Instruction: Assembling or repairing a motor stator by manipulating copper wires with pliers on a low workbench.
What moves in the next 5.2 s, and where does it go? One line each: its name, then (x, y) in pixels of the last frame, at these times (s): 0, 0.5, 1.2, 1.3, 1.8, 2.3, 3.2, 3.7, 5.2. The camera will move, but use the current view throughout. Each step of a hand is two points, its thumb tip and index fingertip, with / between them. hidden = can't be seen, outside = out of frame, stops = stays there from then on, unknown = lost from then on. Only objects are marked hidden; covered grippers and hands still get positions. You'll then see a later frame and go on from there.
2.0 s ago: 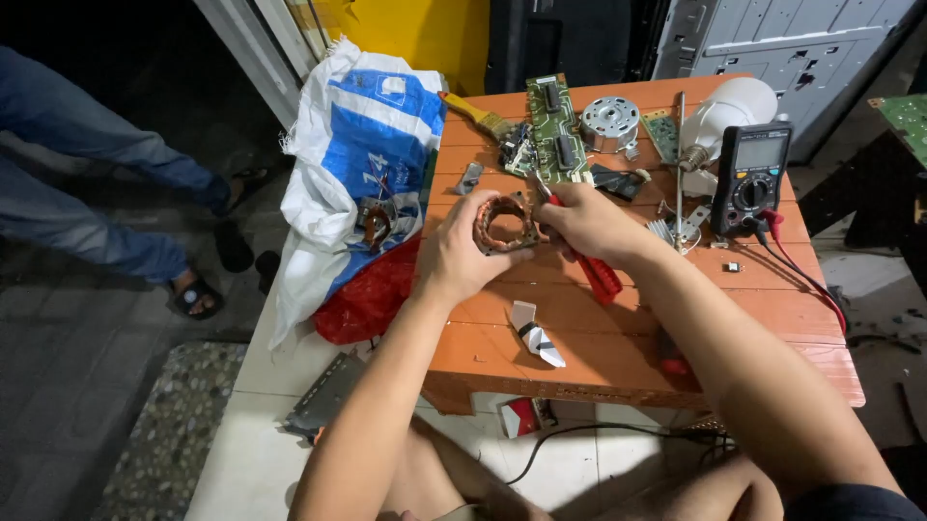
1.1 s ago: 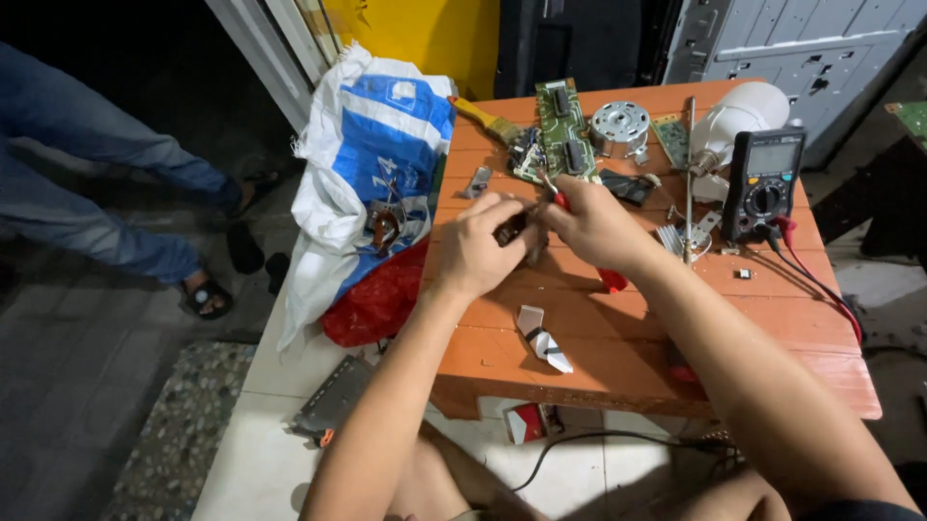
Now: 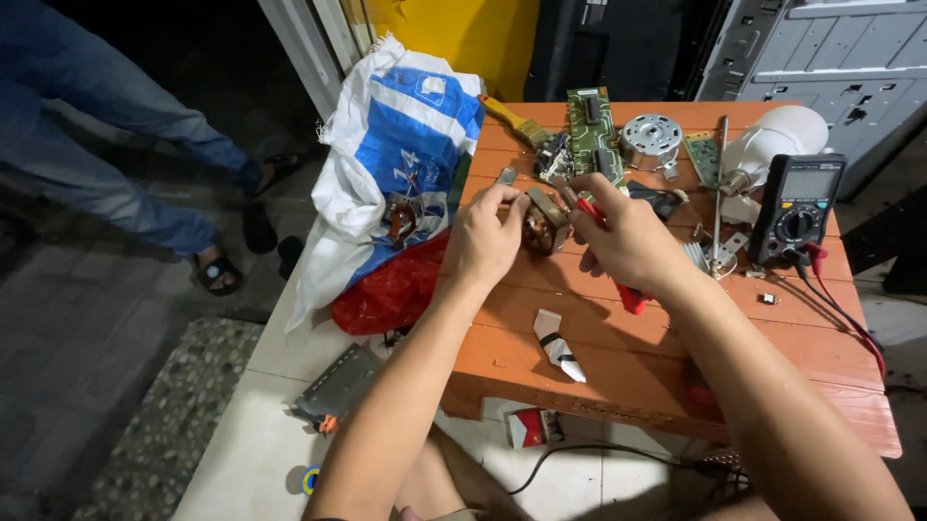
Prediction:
copper-wound motor stator: (543, 220) (547, 223) (541, 221) (542, 218) (540, 214) (539, 213) (535, 212) (538, 211) (527, 210)
red-handled pliers: (605, 246) (596, 221) (585, 224) (588, 222) (587, 220) (580, 213) (572, 241) (568, 245) (568, 221)
left hand: (523, 198)/(521, 200) (532, 207)/(530, 209) (505, 204)/(504, 211) (506, 206)/(504, 212) (508, 223)/(510, 226) (509, 220)/(511, 219) (508, 225)/(509, 230) (512, 226)/(513, 233) (530, 216)/(527, 212)
right hand: (577, 218)/(569, 197) (568, 224)/(587, 201) (563, 232)/(580, 198) (572, 224)/(584, 201) (576, 231)/(584, 202) (570, 226)/(563, 198) (566, 254)/(552, 221) (567, 260)/(559, 232) (556, 229)/(557, 193)

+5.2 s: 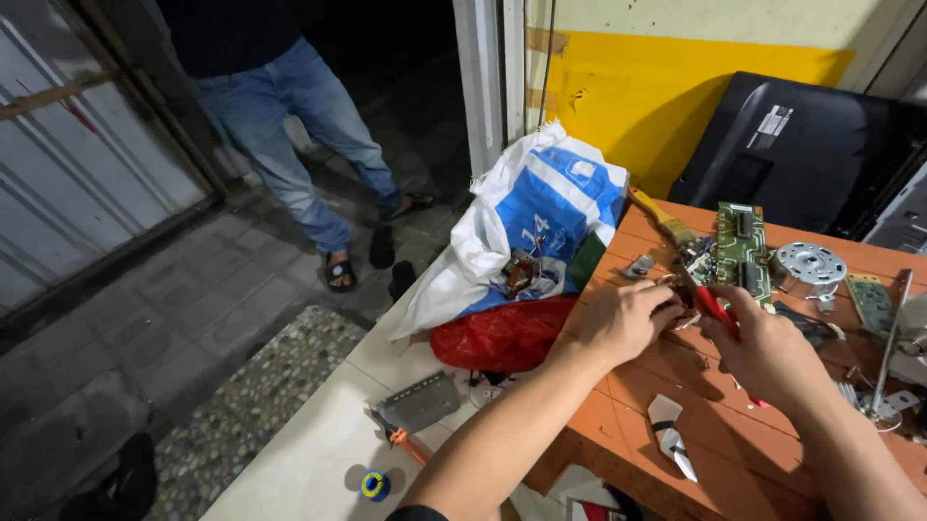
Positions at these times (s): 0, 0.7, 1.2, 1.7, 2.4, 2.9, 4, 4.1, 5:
copper-wound motor stator: (676, 301) (701, 305) (698, 305) (699, 306) (702, 307) (705, 307) (705, 310) (710, 312) (694, 311)
red-handled pliers: (723, 326) (780, 322) (773, 348) (774, 352) (771, 353) (763, 369) (770, 350) (776, 349) (762, 352)
left hand: (677, 308)/(676, 303) (690, 314)/(686, 307) (670, 303)/(686, 298) (673, 310)/(687, 307) (675, 310)/(687, 306) (677, 309)/(689, 306) (679, 315)/(694, 311) (682, 317)/(698, 315) (679, 316)/(685, 309)
right hand: (708, 328)/(717, 295) (755, 315)/(756, 289) (734, 340)/(737, 321) (729, 345)/(731, 334) (720, 344)/(727, 340) (709, 362)/(713, 355) (726, 344)/(718, 327) (726, 346)/(719, 325) (706, 355)/(736, 355)

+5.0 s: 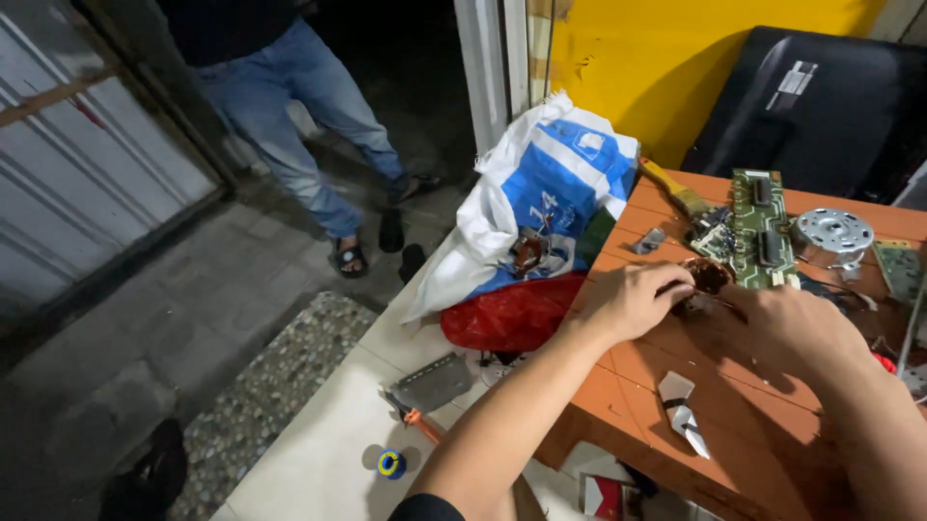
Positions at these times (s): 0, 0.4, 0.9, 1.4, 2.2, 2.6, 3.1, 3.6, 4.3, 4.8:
red-handled pliers: (775, 321) (755, 316) (755, 319) (755, 318) (774, 328) (780, 331) (795, 341) (804, 338) (773, 329) (773, 333)
left hand: (688, 288)/(694, 280) (690, 286)/(691, 284) (687, 285)/(686, 284) (690, 290)/(687, 284) (698, 304)/(703, 294) (688, 301)/(698, 289) (695, 294)/(699, 290) (692, 301)/(698, 290) (689, 299)/(686, 258) (700, 305)/(695, 254)
right hand: (716, 327)/(748, 325) (726, 316)/(740, 315) (728, 321)/(751, 326) (726, 314)/(746, 323) (740, 322)/(756, 324) (738, 316)/(758, 323) (743, 318)/(750, 320) (750, 313)/(765, 322) (730, 315)/(741, 318) (729, 317)/(743, 321)

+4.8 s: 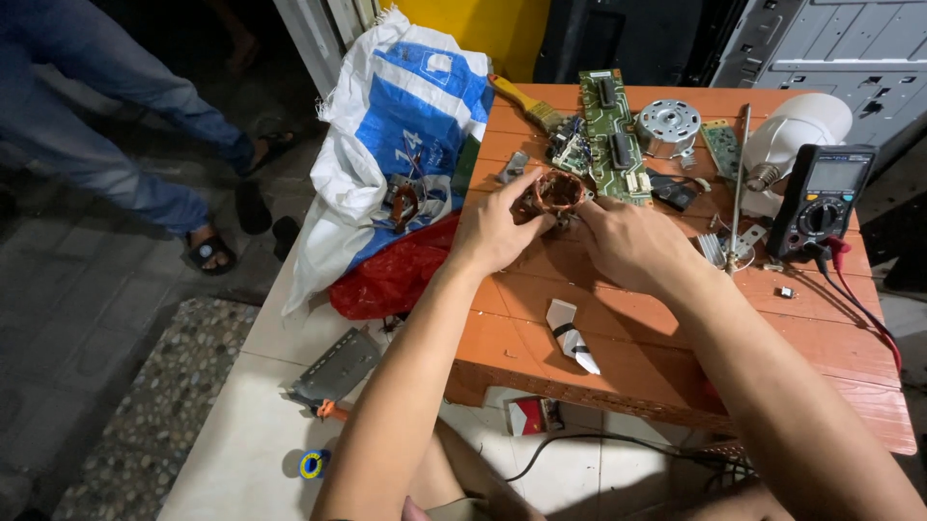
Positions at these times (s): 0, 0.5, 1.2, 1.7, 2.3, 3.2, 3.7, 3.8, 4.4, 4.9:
red-handled pliers: (620, 232) (641, 251) (639, 229) (635, 225) (639, 226) (636, 225) (636, 225) (635, 224) (633, 207) (631, 195)
left hand: (554, 222)/(541, 172) (554, 218)/(543, 173) (550, 220)/(542, 174) (544, 208)/(544, 207) (549, 206)/(533, 214) (555, 210)/(554, 206) (560, 209)/(559, 207) (565, 212)/(558, 210) (568, 197)/(558, 197) (566, 199)/(555, 200)
right hand: (581, 227)/(595, 227) (592, 234)/(591, 221) (594, 204)/(610, 201) (598, 202)/(614, 210) (603, 200)/(622, 212) (603, 211)/(630, 227) (611, 211)/(633, 223) (613, 197)/(631, 213) (633, 151)/(636, 156) (625, 187)/(622, 142)

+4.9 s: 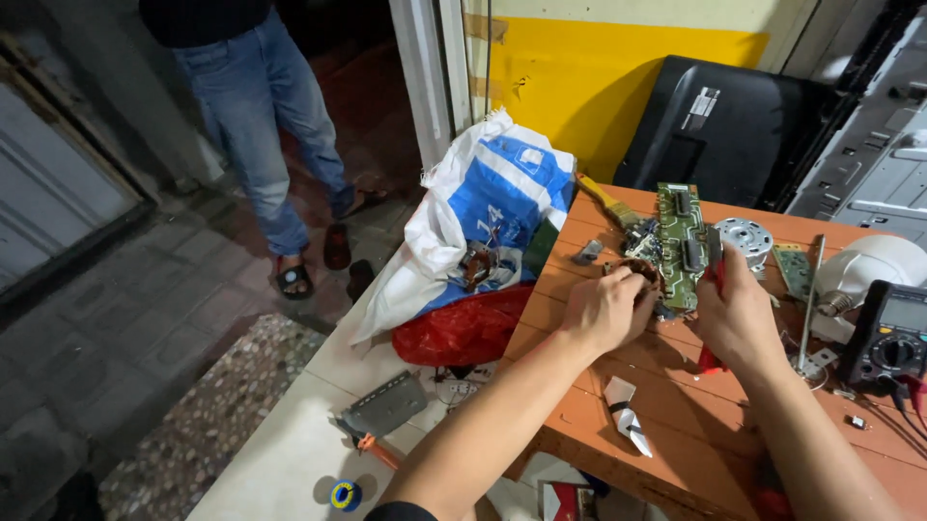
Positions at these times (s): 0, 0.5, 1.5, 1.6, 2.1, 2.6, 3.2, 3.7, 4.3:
red-handled pliers: (714, 300) (711, 317) (710, 343) (709, 344) (703, 350) (716, 347) (718, 350) (719, 339) (716, 343)
left hand: (649, 291)/(638, 291) (660, 284)/(626, 272) (672, 301)/(637, 270) (670, 301)/(637, 270) (668, 303)/(636, 270) (676, 303)/(639, 271) (673, 309)/(642, 268) (674, 308)/(641, 268) (678, 319)/(651, 277)
right hand: (710, 291)/(710, 252) (679, 294)/(695, 261) (697, 311)/(688, 290) (695, 312)/(687, 291) (690, 311)/(683, 294) (704, 307)/(693, 285) (702, 309)/(696, 294) (696, 313)/(689, 297) (693, 306)/(690, 287)

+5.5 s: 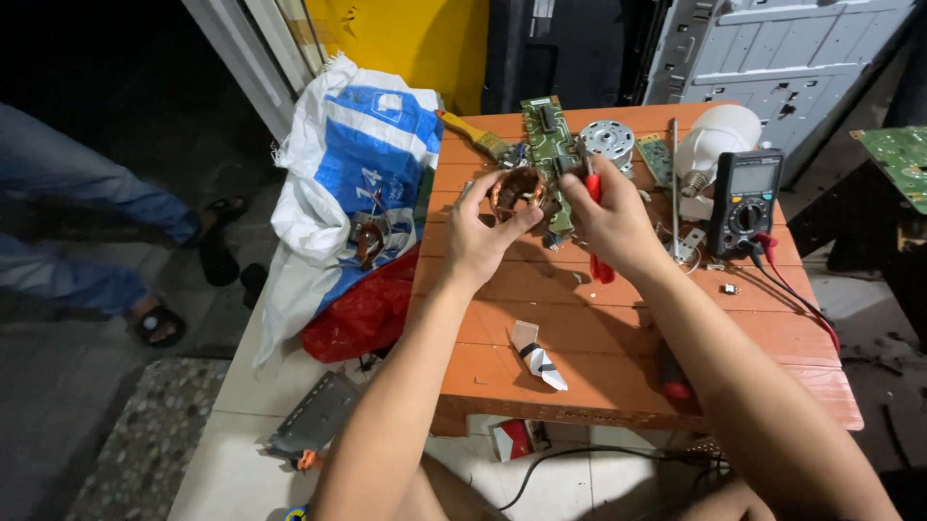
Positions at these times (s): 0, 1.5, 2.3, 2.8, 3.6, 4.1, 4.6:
copper-wound motor stator: (517, 195) (510, 196) (515, 216) stops
red-handled pliers: (595, 213) (581, 248) (606, 236) (610, 239) (607, 230) (619, 218) (624, 215)
left hand: (552, 213)/(516, 173) (533, 215)/(494, 164) (539, 246)/(512, 189) (537, 252)/(517, 194) (529, 248)/(512, 194) (530, 240)/(515, 194) (504, 221)/(513, 192)
right hand: (569, 178)/(569, 189) (558, 198)/(547, 203) (561, 221)/(568, 217) (555, 225)/(562, 221) (557, 229)/(554, 217) (556, 234)/(557, 227) (558, 231)/(557, 226)

